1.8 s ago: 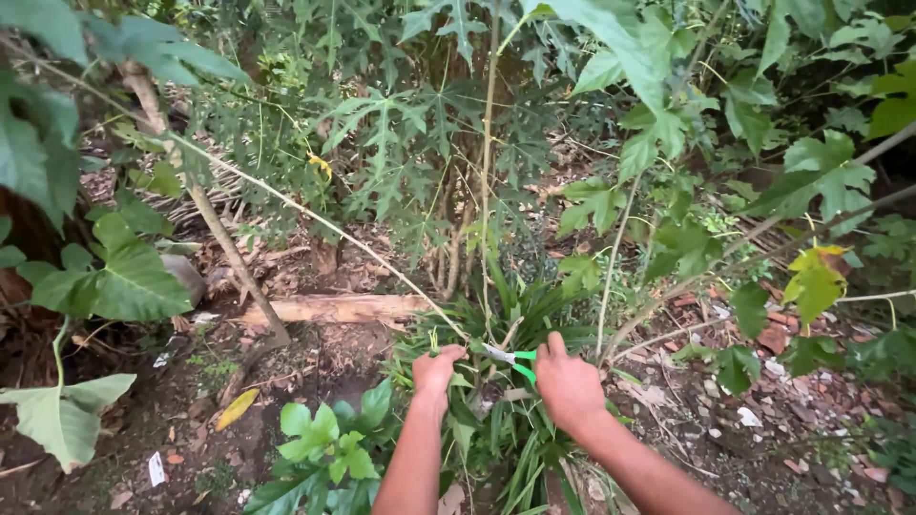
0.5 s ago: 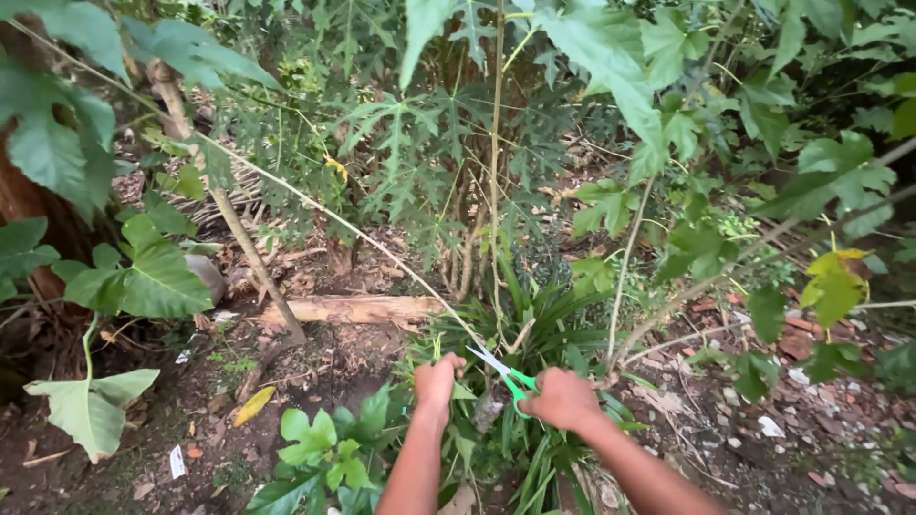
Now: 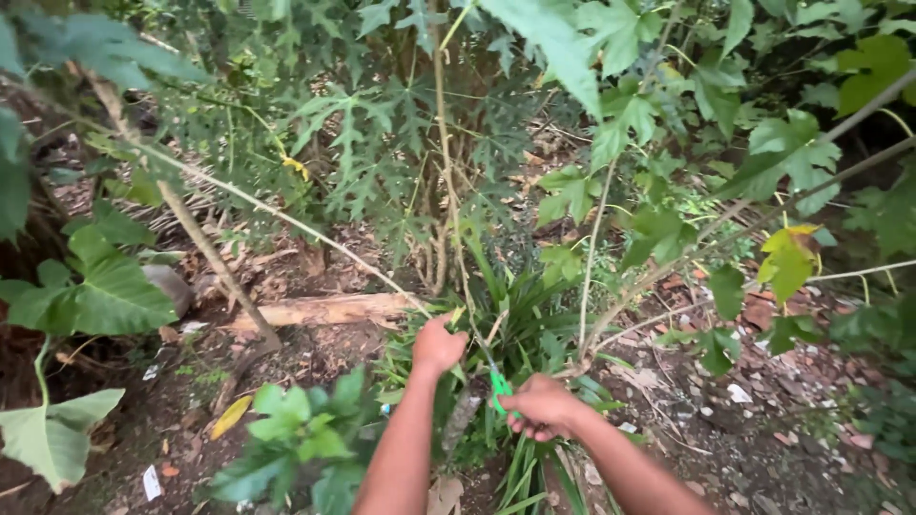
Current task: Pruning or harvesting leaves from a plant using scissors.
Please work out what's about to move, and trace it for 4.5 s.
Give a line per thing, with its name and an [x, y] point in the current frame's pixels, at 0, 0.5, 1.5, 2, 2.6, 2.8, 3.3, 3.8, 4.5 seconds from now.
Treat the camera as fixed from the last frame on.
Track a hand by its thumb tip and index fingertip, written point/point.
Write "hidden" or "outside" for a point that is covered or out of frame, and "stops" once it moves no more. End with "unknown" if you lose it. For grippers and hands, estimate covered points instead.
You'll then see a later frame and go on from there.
green-handled scissors: [498, 382] [496, 384] [491, 358] [507, 382] [510, 387] [505, 388] [480, 382] [504, 377] [546, 365]
bunch of cut green leaves: [448, 351] [464, 349] [459, 352] [465, 351] [444, 366] [429, 385] [401, 385] [424, 372] [485, 358]
left hand: [460, 331]/[455, 310] [477, 352]/[481, 318] [482, 340]/[473, 335] [483, 331]/[477, 329] [445, 322]/[443, 325] [435, 346]/[431, 356] [412, 348]/[405, 354] [432, 328]/[434, 341] [510, 319]/[499, 332]
right hand: [496, 400]/[513, 419] [490, 399]/[505, 420] [486, 363]/[497, 386] [501, 392]/[513, 414] [504, 402]/[517, 425] [499, 404]/[511, 426] [474, 401]/[485, 423] [497, 394]/[502, 417] [538, 383]/[538, 404]

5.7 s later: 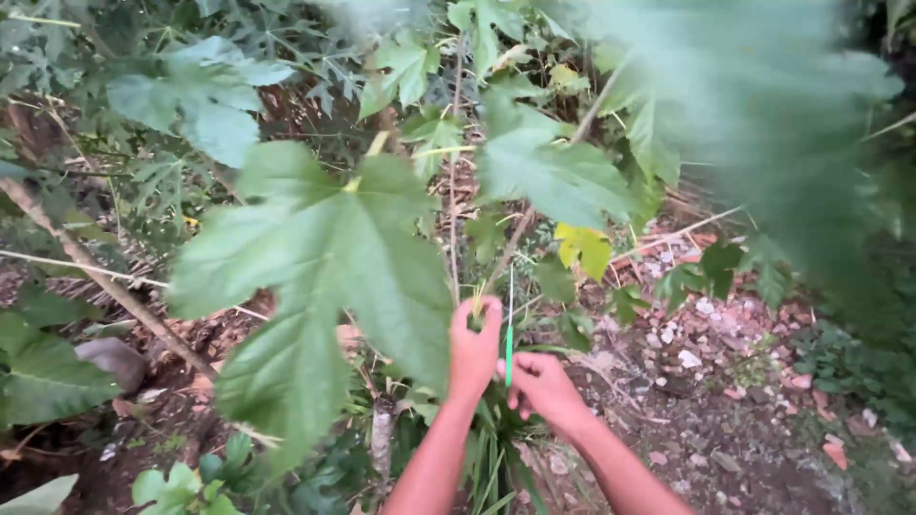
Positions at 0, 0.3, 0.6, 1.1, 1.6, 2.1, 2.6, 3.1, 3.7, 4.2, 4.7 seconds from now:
green-handled scissors: [510, 343] [522, 329] [547, 305] [575, 282] [565, 280] [555, 278] [578, 276] hidden hidden [590, 236] [625, 220]
bunch of cut green leaves: [477, 326] [483, 305] [512, 281] [534, 305] [529, 292] [523, 279] [513, 276] hidden hidden [539, 250] [544, 244]
left hand: [493, 311]/[491, 303] [506, 283]/[502, 283] [534, 266]/[528, 263] [544, 248]/[544, 247] [533, 271]/[547, 272] [543, 266]/[551, 264] [522, 253]/[523, 254] [520, 210]/[515, 207] [523, 208]/[518, 208] [543, 210]/[543, 211] [564, 236]/[573, 242]
right hand: [500, 369]/[499, 382] [517, 348]/[519, 374] [545, 319]/[546, 353] [587, 290]/[563, 330] [575, 285]/[552, 328] [564, 279]/[551, 313] [589, 285]/[568, 321] [595, 255]/[561, 291] [565, 259]/[554, 288] [602, 245]/[579, 282] [617, 210]/[605, 240]

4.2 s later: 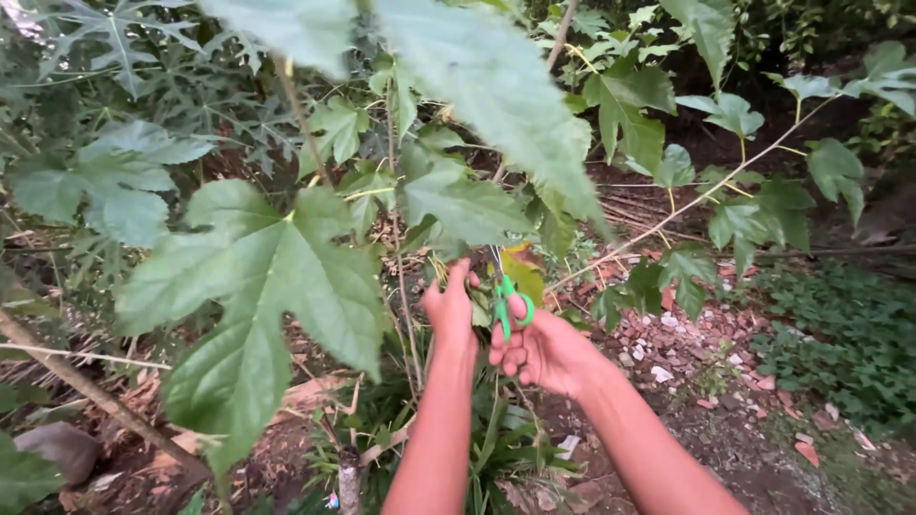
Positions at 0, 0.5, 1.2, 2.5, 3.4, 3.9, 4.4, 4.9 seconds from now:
green-handled scissors: [505, 290] [533, 274] [505, 273] [501, 242] [522, 247] [535, 274] [535, 258] [556, 145]
bunch of cut green leaves: [465, 303] [473, 295] [481, 285] [461, 284] [483, 318] [505, 300] [535, 274] [504, 284]
left hand: [464, 263]/[465, 263] [494, 283]/[504, 288] [496, 278]/[494, 286] [434, 232]/[431, 221] [447, 197]/[439, 185] [469, 204]/[465, 190] [502, 189]/[516, 192] [475, 189]/[481, 183]
right hand: [518, 298]/[499, 339] [525, 263]/[515, 297] [515, 287]/[497, 301] [514, 248]/[500, 281] [516, 244]/[507, 259] [545, 272]/[537, 298] [546, 291]/[557, 308] [573, 175]/[593, 140]

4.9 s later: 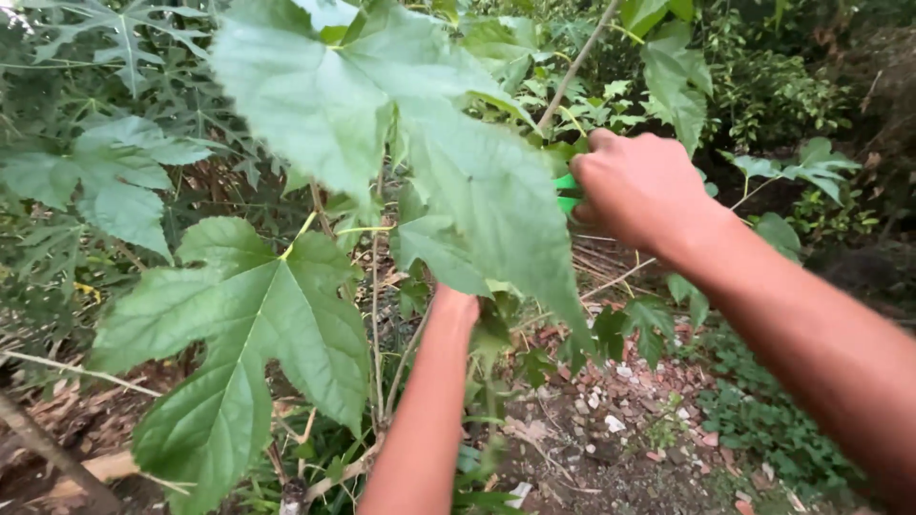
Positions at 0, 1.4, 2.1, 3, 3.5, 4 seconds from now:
green-handled scissors: [564, 190] [546, 131] [549, 149] [539, 155] [535, 171] [474, 287]
bunch of cut green leaves: [494, 318] [478, 329] [526, 246] [507, 249] [482, 288] [458, 324]
left hand: [475, 224]/[479, 219] [449, 212]/[458, 200] [518, 192]/[482, 200] [490, 220]/[456, 206] [478, 257]/[467, 237] [444, 283]/[421, 274]
right hand: [578, 218]/[598, 189] [565, 117]/[556, 106] [581, 130]/[565, 111] [577, 135]/[568, 123] [563, 197]/[571, 164] [474, 284]/[476, 253]

